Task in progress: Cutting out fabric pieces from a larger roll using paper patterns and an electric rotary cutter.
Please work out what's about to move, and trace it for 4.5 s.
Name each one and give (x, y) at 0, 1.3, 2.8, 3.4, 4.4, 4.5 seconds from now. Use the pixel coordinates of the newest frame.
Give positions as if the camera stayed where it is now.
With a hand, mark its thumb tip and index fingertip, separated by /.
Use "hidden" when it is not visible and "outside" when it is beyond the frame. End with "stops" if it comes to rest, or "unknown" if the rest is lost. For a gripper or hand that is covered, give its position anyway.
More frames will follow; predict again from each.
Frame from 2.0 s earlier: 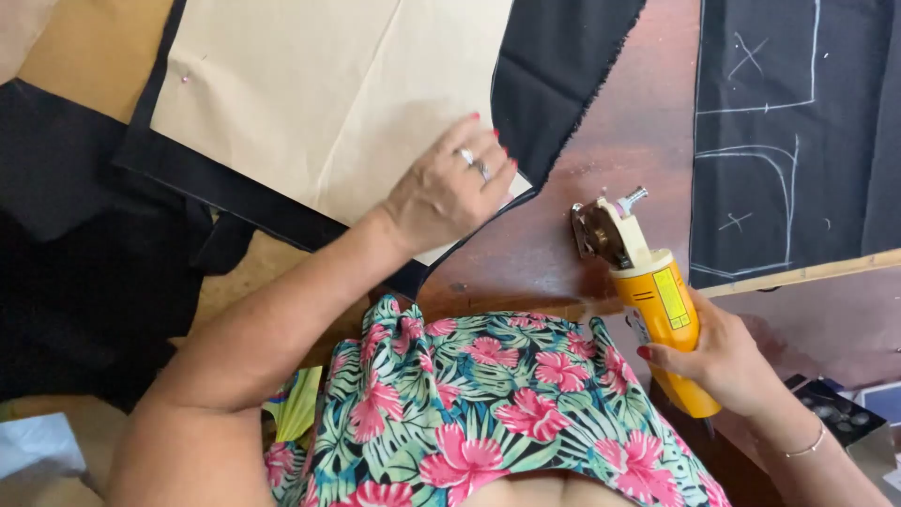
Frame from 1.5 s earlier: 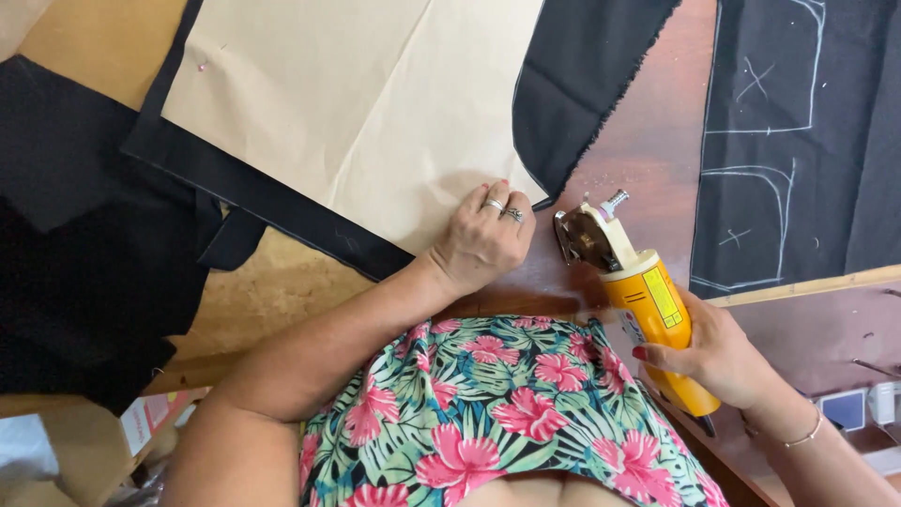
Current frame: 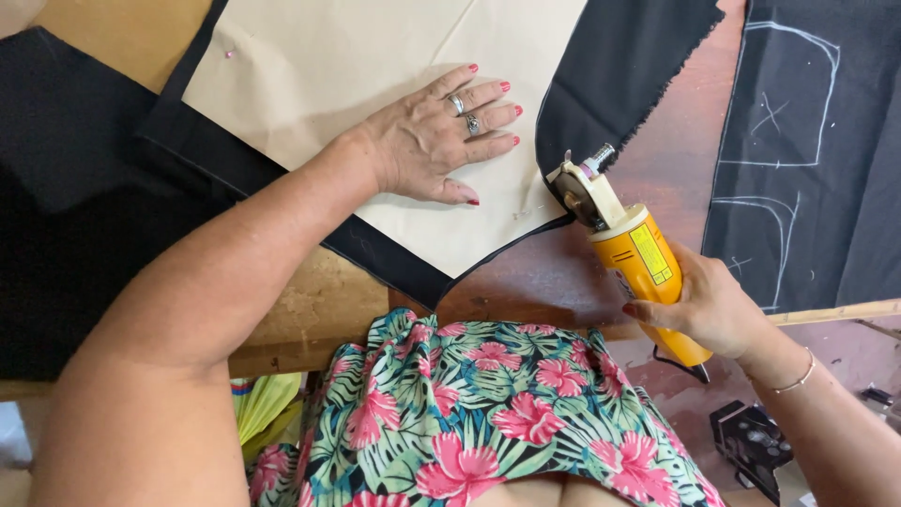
yellow electric rotary cutter: (635, 258) (595, 211) (576, 171) (581, 141) (604, 80) (605, 73)
left hand: (471, 201)/(512, 142) (485, 194)/(520, 117) (544, 40)/outside (542, 41)/outside (542, 38)/outside (543, 38)/outside
right hand: (628, 308)/(633, 265) (566, 252)/(579, 219) (548, 193)/(563, 177) (550, 159)/(567, 147) (570, 96)/(588, 92) (571, 89)/(590, 84)

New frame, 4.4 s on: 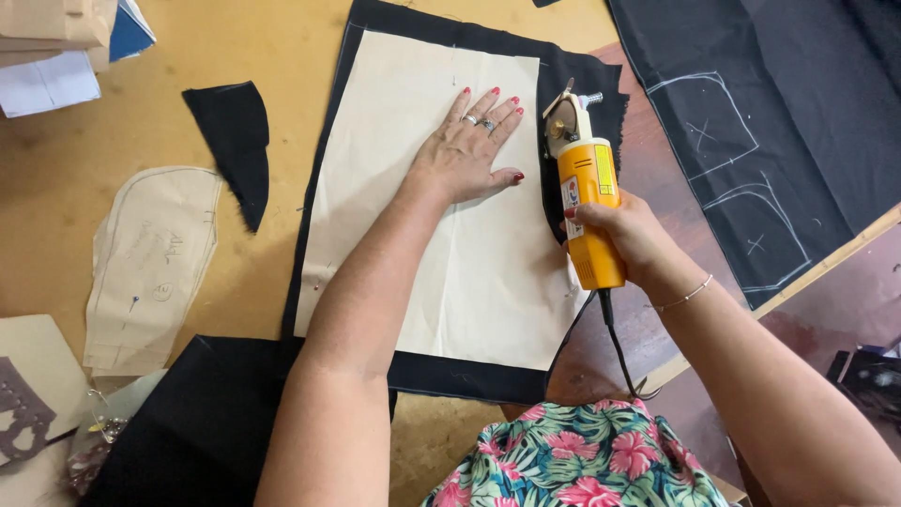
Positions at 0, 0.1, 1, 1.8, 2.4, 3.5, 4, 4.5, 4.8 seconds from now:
yellow electric rotary cutter: (586, 187) (585, 183) (582, 108) (844, 212) (830, 193) (849, 197) (808, 267) (751, 317) (731, 316)
beige paper pattern pinned to black fabric: (434, 207) (434, 207) (434, 207) (434, 207) (434, 207) (412, 208) (470, 252) (429, 302) (413, 299)
curved black fabric offcut with frayed edge: (594, 113) (594, 113) (594, 113) (594, 113) (633, 167) (358, 411) stops
left hand: (522, 176)/(523, 111) (523, 175)/(523, 110) (524, 176)/(522, 110) (519, 176)/(519, 122) (603, 155)/(620, 139) (532, 200)/(526, 174) (560, 274)/(568, 267) (552, 298)/(548, 296) (553, 273)/(552, 259)
right hand: (570, 209)/(575, 197) (567, 204)/(574, 192) (562, 127)/(573, 123) (847, 240)/(795, 211) (834, 223)/(792, 221) (866, 218)/(806, 196) (833, 289)/(776, 273) (779, 349)/(730, 326) (756, 357)/(722, 325)

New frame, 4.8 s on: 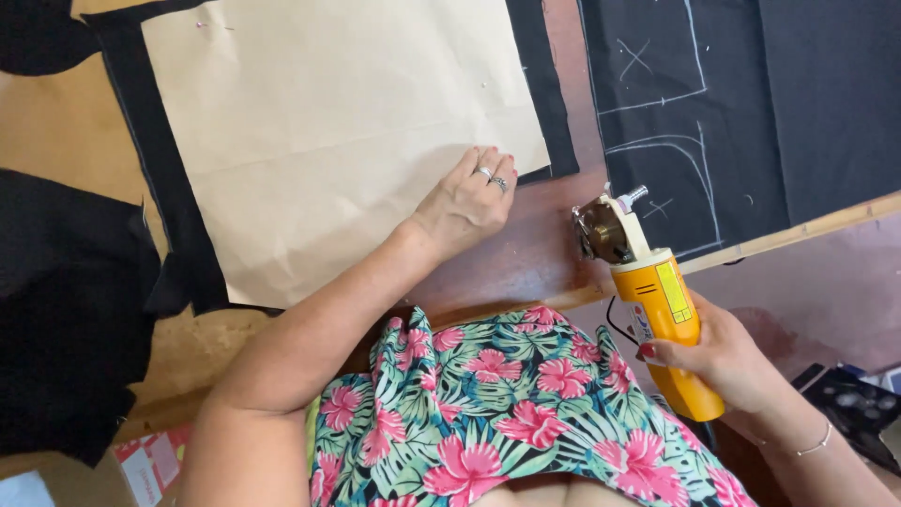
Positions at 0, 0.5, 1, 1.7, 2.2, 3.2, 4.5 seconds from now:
yellow electric rotary cutter: (656, 306) (656, 284) (661, 278) (661, 260) (661, 239) (666, 261) (658, 240)
left hand: (499, 176)/(508, 164) (537, 156)/(547, 165) (537, 180)/(552, 120) (539, 197)/(566, 135) (544, 200)/(567, 122) (543, 202)/(563, 114) (541, 202)/(560, 111)
right hand: (652, 349)/(645, 313) (641, 325)/(645, 290) (647, 324)/(651, 285) (645, 306)/(651, 265) (643, 283)/(653, 244) (649, 306)/(655, 266) (641, 286)/(651, 246)

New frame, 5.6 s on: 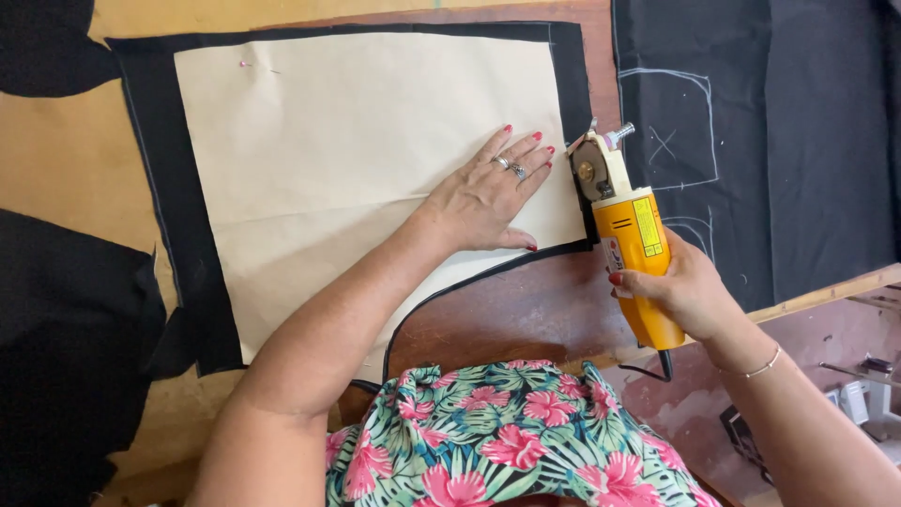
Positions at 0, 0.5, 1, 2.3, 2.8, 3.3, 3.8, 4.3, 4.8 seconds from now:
yellow electric rotary cutter: (629, 239) (626, 217) (627, 202) (616, 135) (611, 32) (696, 216) (638, 329) (637, 310) (635, 292)
beige paper pattern pinned to black fabric: (377, 183) (377, 183) (377, 183) (377, 183) (377, 183) (406, 194) (350, 219) stops
left hand: (537, 246)/(550, 166) (538, 245)/(550, 167) (535, 185)/(537, 110) (529, 193)/(529, 87) (528, 195)/(531, 104) (495, 277)/(500, 276) (428, 307)/(442, 297) (482, 303)/(499, 291) (484, 308)/(503, 299)
right hand: (606, 285)/(622, 255) (599, 257)/(615, 228) (602, 240)/(613, 213) (585, 175)/(602, 149) (592, 78)/(598, 63) (697, 244)/(666, 218) (647, 371)/(630, 341) (649, 356)/(641, 315) (648, 339)/(638, 296)

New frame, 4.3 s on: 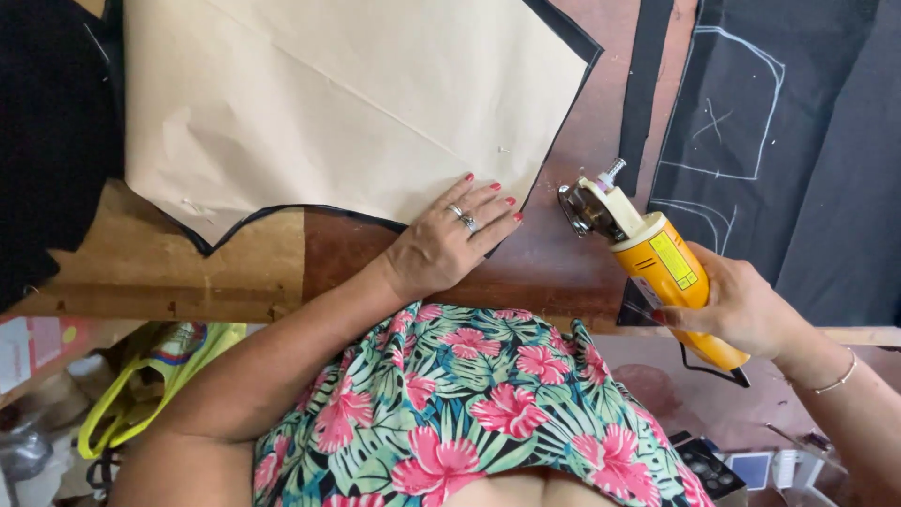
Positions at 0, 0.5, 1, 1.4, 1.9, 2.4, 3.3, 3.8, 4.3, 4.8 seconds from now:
yellow electric rotary cutter: (659, 268) (662, 249) (654, 241) (649, 238) (667, 261) (658, 280) outside (876, 131) (840, 149) (867, 165)
beige paper pattern pinned to black fabric: (345, 92) (340, 89) (340, 89) (340, 89) (340, 89) (335, 90) (360, 40) (409, 41) (471, 56) (471, 60)
left hand: (494, 230)/(517, 221) (497, 237)/(521, 231) (501, 241)/(523, 233) (499, 242)/(521, 234) (496, 239)/(518, 232) (481, 223)/(475, 229) (515, 213)/(508, 221) (534, 201)/(525, 224) (549, 211)/(546, 199) (586, 215)/(594, 198)
right hand: (659, 319)/(659, 273) (664, 301)/(663, 253) (658, 297)/(654, 242) (654, 295)/(650, 239) (669, 314)/(661, 268) (663, 336)/(652, 294) (825, 198)/(897, 173) (810, 192)/outside (785, 206)/(820, 191) (615, 227)/(632, 182)

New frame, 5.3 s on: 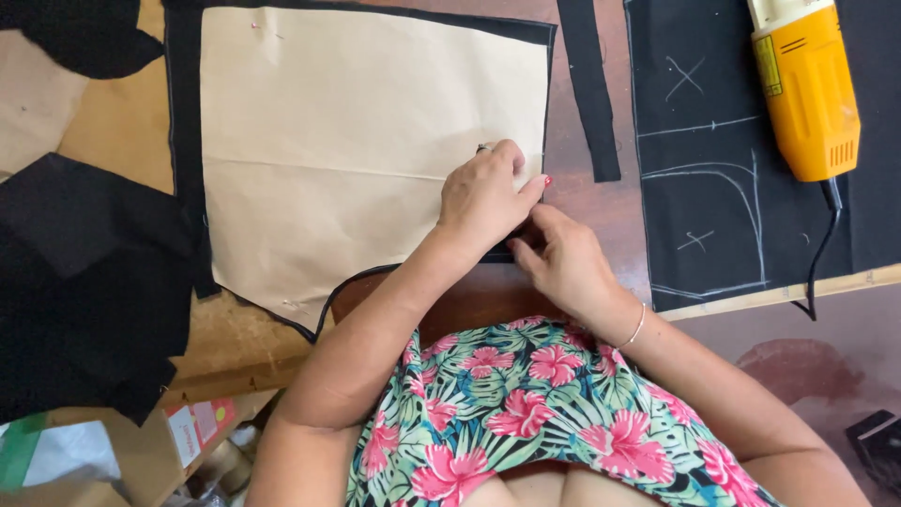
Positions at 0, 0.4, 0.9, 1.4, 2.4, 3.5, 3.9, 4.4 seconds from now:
left hand: (541, 183)/(517, 169) (528, 173)/(515, 172) (509, 160)/(510, 164) (518, 179)/(512, 180) (489, 156)/(497, 186) (528, 197)/(529, 167) (515, 163)/(511, 169) (371, 144)/(385, 149)
right hand: (515, 241)/(519, 232) (509, 265)/(499, 238) (548, 200)/(551, 152) (526, 203)/(523, 152) (533, 213)/(536, 193) (576, 139)/(571, 112) (538, 190)/(537, 137) (535, 193)/(542, 144)

